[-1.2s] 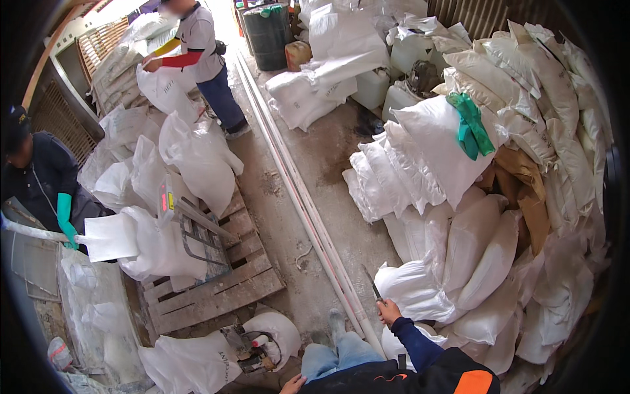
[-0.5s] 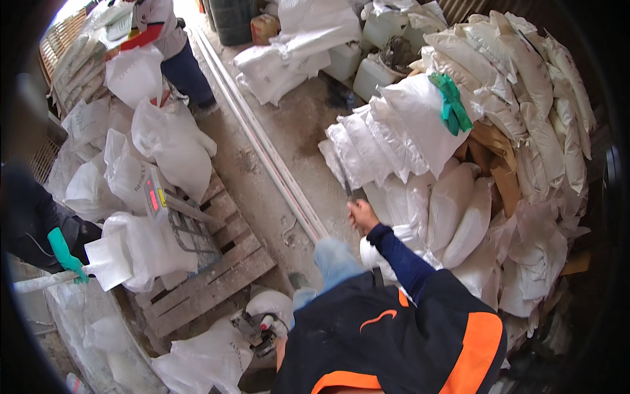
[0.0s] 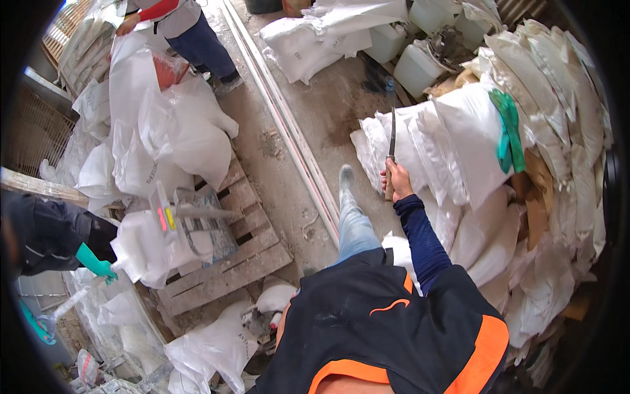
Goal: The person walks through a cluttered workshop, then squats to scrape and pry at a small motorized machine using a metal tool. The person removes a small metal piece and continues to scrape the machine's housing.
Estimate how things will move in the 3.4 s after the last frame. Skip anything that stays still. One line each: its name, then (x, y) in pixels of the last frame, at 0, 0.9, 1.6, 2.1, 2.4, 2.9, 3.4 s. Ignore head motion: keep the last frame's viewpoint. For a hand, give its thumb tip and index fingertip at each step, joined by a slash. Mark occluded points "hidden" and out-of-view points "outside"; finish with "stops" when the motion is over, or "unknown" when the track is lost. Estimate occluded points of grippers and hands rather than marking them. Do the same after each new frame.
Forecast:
long knife with a dark metal blade: (392, 153) (358, 42) (333, 31) outside outside outside outside
left hand: (282, 297)/(288, 299) (259, 153)/(255, 166) (225, 41)/(225, 45) (233, 10)/(232, 14) (212, 38)/(210, 41) (204, 25)/(205, 26) outside/(206, 0)
right hand: (388, 159)/(385, 166) (355, 43)/(352, 49) (339, 27)/(336, 31) outside outside outside outside

